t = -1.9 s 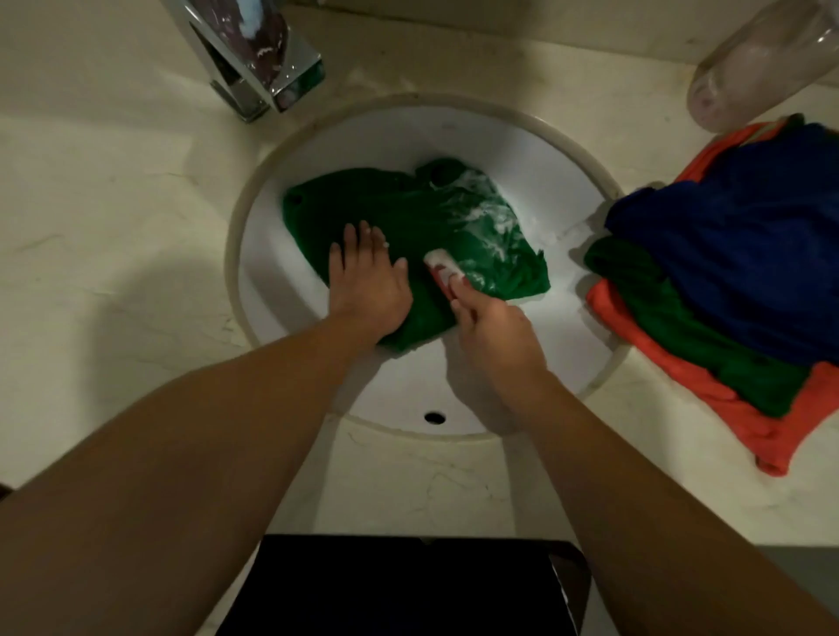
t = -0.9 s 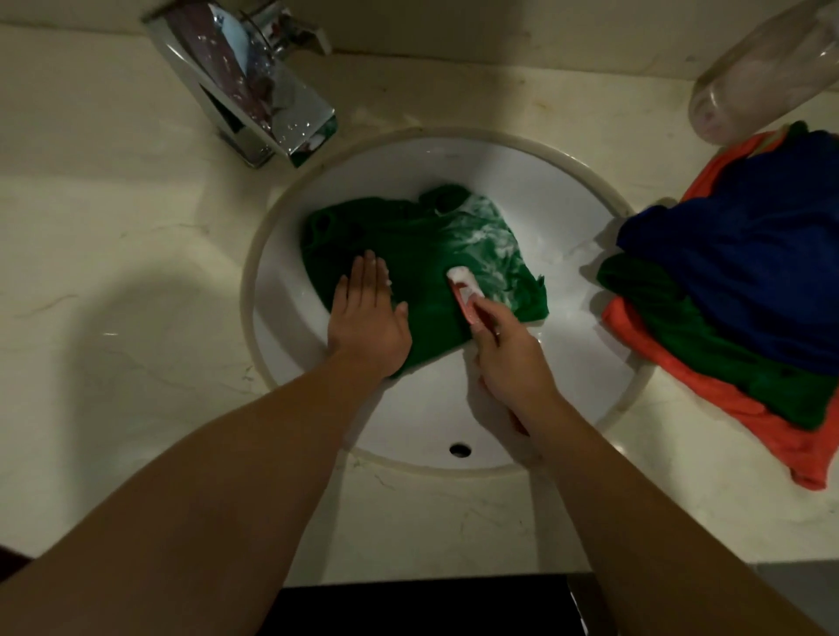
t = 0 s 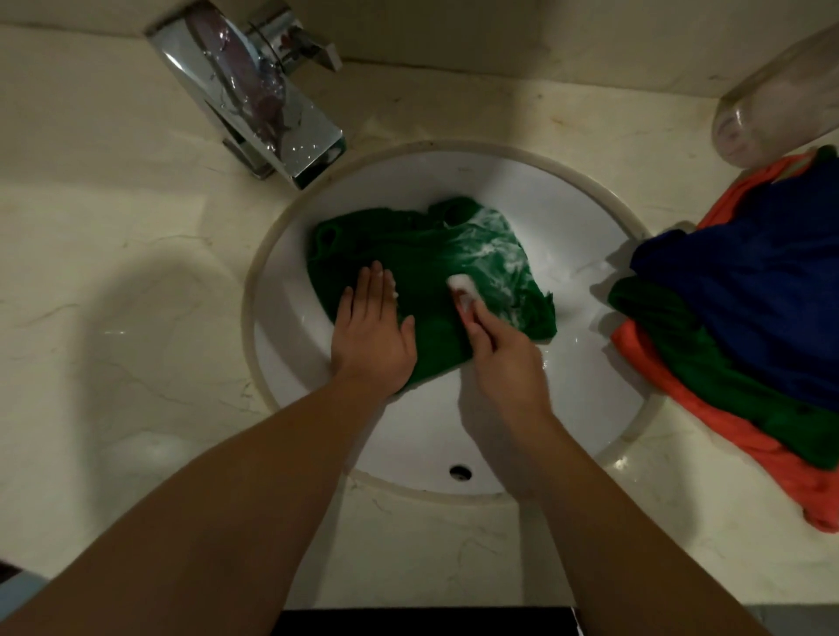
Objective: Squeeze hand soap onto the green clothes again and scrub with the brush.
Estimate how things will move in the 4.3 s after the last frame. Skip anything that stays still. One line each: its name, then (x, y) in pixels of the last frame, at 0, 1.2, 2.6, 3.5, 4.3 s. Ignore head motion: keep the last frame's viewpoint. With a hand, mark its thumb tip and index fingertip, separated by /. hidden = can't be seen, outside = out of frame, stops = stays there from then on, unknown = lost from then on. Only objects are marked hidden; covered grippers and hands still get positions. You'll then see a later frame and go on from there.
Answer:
wet green garment: (426, 279) (424, 306) (436, 330) (428, 334) (439, 333)
red scrub brush with white bristles: (481, 330) (532, 297) (511, 281) (455, 299) (509, 272)
left hand: (405, 317)/(377, 276) (409, 343)/(393, 301) (421, 333)/(384, 283) (416, 333)/(378, 283) (421, 336)/(391, 281)
right hand: (462, 322)/(456, 305) (508, 292)/(498, 267) (484, 284)/(472, 256) (439, 300)/(425, 266) (504, 273)/(496, 247)

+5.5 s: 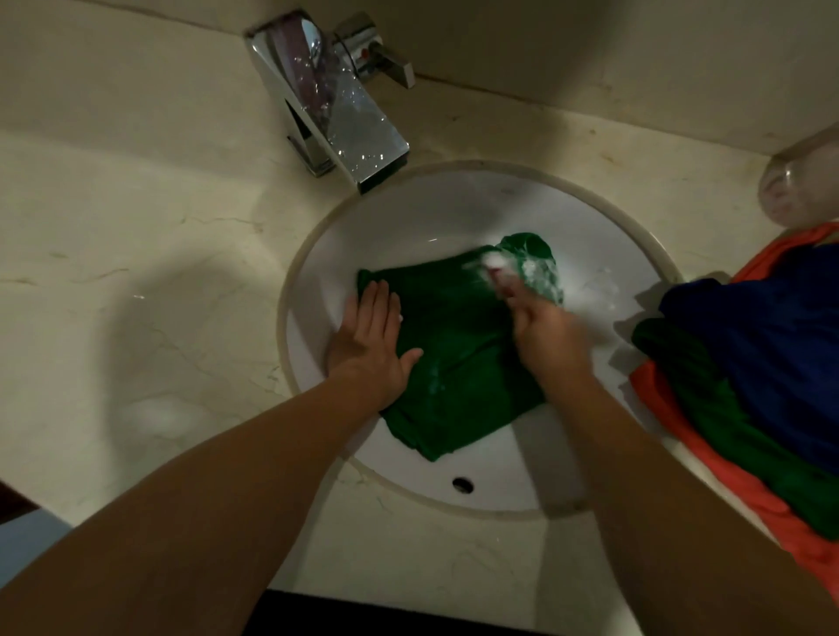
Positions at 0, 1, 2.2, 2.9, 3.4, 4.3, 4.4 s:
wet green garment: (456, 344) (461, 340) (468, 341) (490, 353) (461, 362) (488, 322) (509, 281)
red scrub brush with white bristles: (519, 302) (558, 309) (561, 337) (812, 168) (801, 159) stops
left hand: (419, 342)/(389, 288) (419, 343)/(386, 291) (446, 327)/(424, 281) (581, 275)/(547, 233) (463, 278)/(446, 243) (549, 232)/(500, 210) (600, 191)/(519, 167)
right hand: (513, 294)/(505, 277) (551, 295)/(546, 281) (541, 319)/(539, 295) (689, 182)/(681, 150) (504, 262)/(494, 241) (632, 210)/(637, 216) (701, 164)/(703, 174)

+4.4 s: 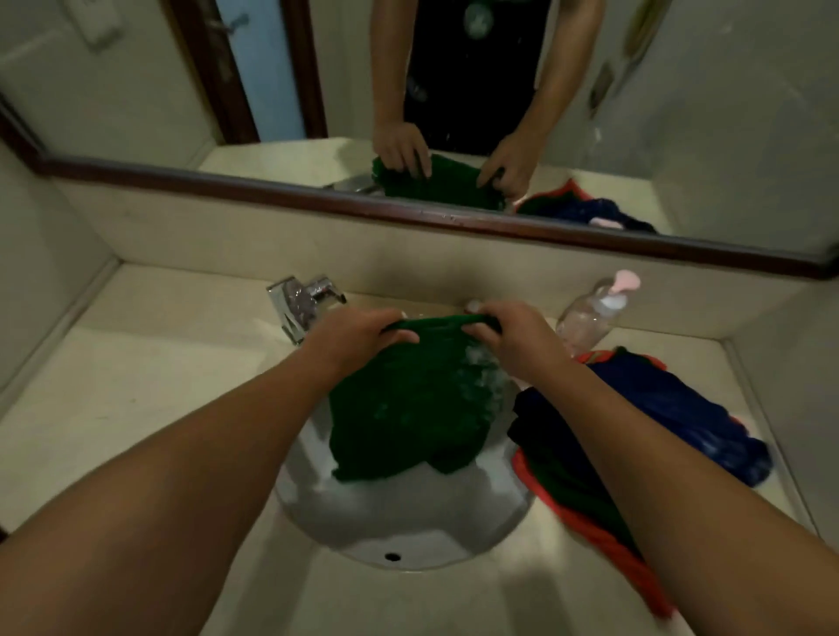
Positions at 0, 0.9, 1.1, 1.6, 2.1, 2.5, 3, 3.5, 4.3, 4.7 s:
wet green garment: (414, 396) (418, 467) stops
red scrub brush with white bristles: (477, 308) (477, 308) (527, 326) (515, 337) (543, 357) (591, 334) (580, 310) (564, 305) (531, 328) (452, 388)
left hand: (417, 338)/(391, 331) (464, 402)/(444, 383) (475, 378)/(455, 369) (501, 321)/(501, 348) (558, 329)/(550, 333) (602, 340)/(591, 328) (597, 318)/(586, 297) (583, 312)/(572, 295) (543, 334)/(529, 312) (448, 358)/(458, 360)
right hand: (467, 325)/(474, 329) (512, 376)/(510, 369) (525, 344)/(520, 329) (513, 346)/(507, 348) (583, 356)/(570, 348) (673, 283)/(670, 275) (631, 270)/(624, 275) (629, 267)/(624, 276) (607, 304)/(595, 310) (465, 360)/(445, 359)

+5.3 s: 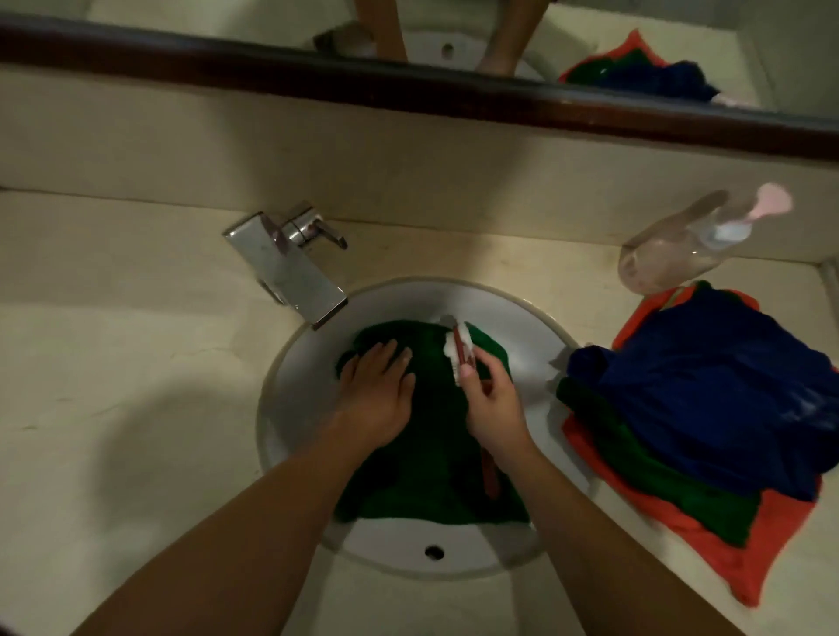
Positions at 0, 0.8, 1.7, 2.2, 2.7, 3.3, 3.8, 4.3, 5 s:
wet green garment: (426, 430) (412, 442) (430, 432) (438, 436) (418, 418) (420, 407) (433, 408) (432, 410) (435, 416)
red scrub brush with white bristles: (477, 400) (416, 388) (484, 384) (512, 385) (453, 377) (454, 394) (515, 392) (513, 403) (493, 390)
left hand: (410, 369)/(407, 342) (383, 392)/(357, 355) (383, 391)/(358, 358) (383, 393)/(358, 358) (387, 393)/(367, 355) (376, 397)/(356, 359) (375, 397)/(357, 359) (374, 400)/(356, 362) (405, 402)/(395, 362)
right hand: (459, 364)/(464, 347) (434, 374)/(427, 364) (470, 379)/(463, 370) (493, 378)/(486, 356) (431, 372)/(427, 344) (448, 389)/(444, 382) (495, 387)/(490, 371) (506, 396)/(499, 374) (477, 382)/(472, 357)

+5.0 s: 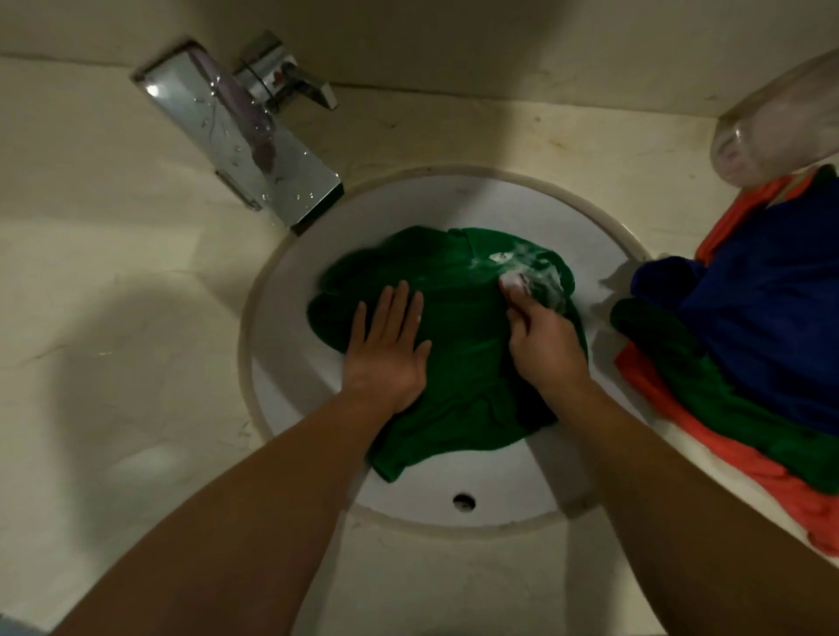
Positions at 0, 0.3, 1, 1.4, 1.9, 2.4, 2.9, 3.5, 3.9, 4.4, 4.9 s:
wet green garment: (452, 344) (436, 333) (442, 330) (440, 326) (436, 323) (428, 324) (432, 329) (428, 337) (437, 341) (448, 347) (436, 343)
red scrub brush with white bristles: (530, 315) (474, 323) (567, 312) (482, 359) (449, 379) (456, 396) (493, 380) (538, 356) (514, 349) (547, 305) (515, 283)
left hand: (422, 331)/(408, 284) (401, 322)/(388, 277) (389, 329)/(372, 283) (410, 345)/(399, 298) (388, 341)/(378, 296) (388, 362)/(382, 315) (391, 363)/(385, 316) (402, 360)/(387, 320) (425, 316)/(416, 266) (433, 342)/(433, 298) (396, 314)/(377, 270)
right hand: (510, 306)/(503, 276) (451, 321)/(438, 289) (545, 315)/(536, 295) (456, 362)/(442, 329) (434, 388)/(415, 350) (461, 406)/(444, 383) (477, 382)/(469, 364) (518, 347)/(514, 331) (499, 346)/(486, 318) (524, 291)/(512, 262) (498, 275)/(490, 244)

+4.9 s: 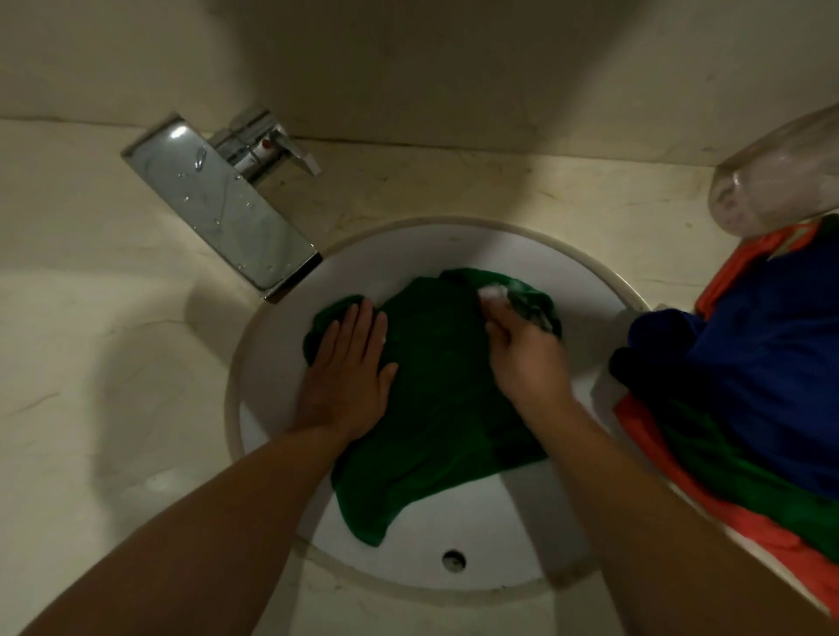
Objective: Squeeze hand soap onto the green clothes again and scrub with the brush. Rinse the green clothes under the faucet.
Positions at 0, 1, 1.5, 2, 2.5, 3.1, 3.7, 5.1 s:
wet green garment: (430, 387) (425, 398) (427, 388) (437, 388) (439, 393) (457, 403) (467, 390) (321, 470)
red scrub brush with white bristles: (511, 328) (424, 360) (469, 348) (540, 345) (549, 348) (613, 331) (688, 207) (713, 253)
left hand: (390, 357)/(372, 311) (386, 352)/(367, 305) (385, 352)/(366, 307) (384, 353)/(367, 310) (382, 359)/(363, 316) (440, 356)/(424, 309) (443, 363)/(408, 317) (270, 286)/(205, 234)
right hand: (494, 320)/(487, 287) (409, 352)/(398, 319) (472, 333)/(462, 308) (521, 334)/(509, 316) (527, 339)/(518, 315) (564, 294)/(583, 262) (626, 194)/(617, 165) (307, 155)/(304, 142)

